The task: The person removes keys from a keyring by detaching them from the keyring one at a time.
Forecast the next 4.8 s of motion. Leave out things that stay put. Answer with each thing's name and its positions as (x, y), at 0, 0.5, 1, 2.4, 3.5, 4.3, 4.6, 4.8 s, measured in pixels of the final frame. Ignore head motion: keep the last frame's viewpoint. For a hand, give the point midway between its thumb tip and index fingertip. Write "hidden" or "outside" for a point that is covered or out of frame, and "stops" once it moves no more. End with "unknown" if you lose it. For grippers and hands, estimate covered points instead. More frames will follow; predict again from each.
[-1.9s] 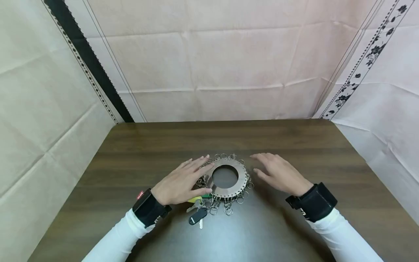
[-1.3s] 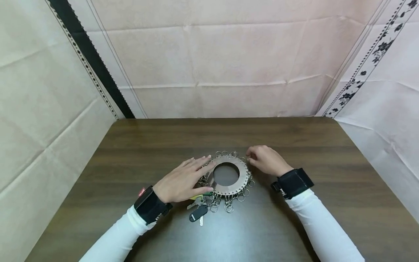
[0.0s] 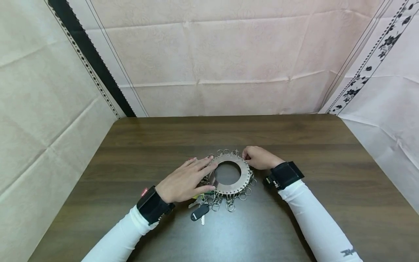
metal keyring disc with many clips and colored tags: (229, 173) (229, 175) (234, 171) (243, 156) (244, 157) (245, 161) stops
key with black tag: (200, 212) (200, 212) (200, 212) (232, 195) (236, 191) stops
right hand: (244, 161) (245, 160) (253, 150) (252, 130) (250, 127) (250, 133) (247, 136) (246, 137)

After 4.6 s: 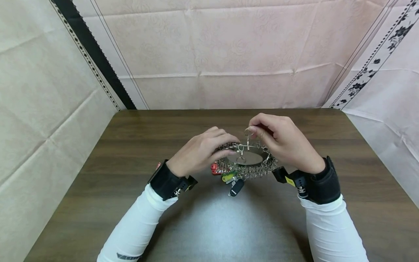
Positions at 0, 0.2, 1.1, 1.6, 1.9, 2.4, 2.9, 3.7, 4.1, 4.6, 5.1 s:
metal keyring disc with many clips and colored tags: (246, 156) (245, 156) (242, 151) (238, 147) (235, 143) (229, 132) (227, 128) (227, 123) (227, 122) (222, 119) (216, 115)
key with black tag: (237, 187) (237, 187) (236, 188) (238, 185) (238, 181) (239, 166) (241, 162) (244, 161) (240, 159) (251, 155) (260, 147)
left hand: (236, 148) (234, 150) (230, 144) (224, 139) (220, 135) (210, 126) (204, 120) (200, 117) (199, 115) (196, 113) (191, 110)

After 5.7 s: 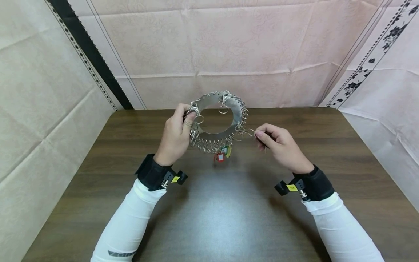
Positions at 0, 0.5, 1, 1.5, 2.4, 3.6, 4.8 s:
metal keyring disc with many clips and colored tags: (217, 121) (222, 124) (233, 134) (231, 147) (234, 162) (228, 166) (231, 150)
key with black tag: (268, 135) (276, 130) (288, 120) (280, 121) (270, 128) (255, 134) (253, 113)
left hand: (194, 113) (198, 120) (211, 142) (214, 159) (218, 135) (234, 149) (234, 125)
right hand: (256, 136) (260, 128) (270, 119) (262, 122) (251, 129) (237, 136) (238, 115)

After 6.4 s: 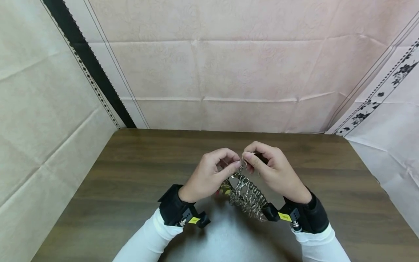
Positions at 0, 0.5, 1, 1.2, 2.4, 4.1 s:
key with black tag: (260, 157) (255, 162) (255, 165) (253, 165) (252, 159) (235, 164)
left hand: (239, 165) (232, 160) (231, 159) (231, 159) (236, 165) (233, 159)
right hand: (243, 159) (240, 163) (239, 162) (240, 162) (238, 160) (237, 164)

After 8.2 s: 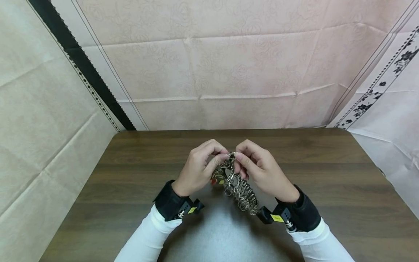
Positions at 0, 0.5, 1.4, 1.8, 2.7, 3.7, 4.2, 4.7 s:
metal keyring disc with many clips and colored tags: (238, 188) (237, 187) (240, 188) (240, 189) (240, 184) (241, 184) (243, 183) (246, 182)
key with black tag: (231, 161) (231, 160) hidden hidden (234, 158) (228, 154) (225, 152) (210, 155)
right hand: (234, 157) (235, 155) (236, 158) (235, 161) (237, 158) (237, 155) (241, 154) (245, 155)

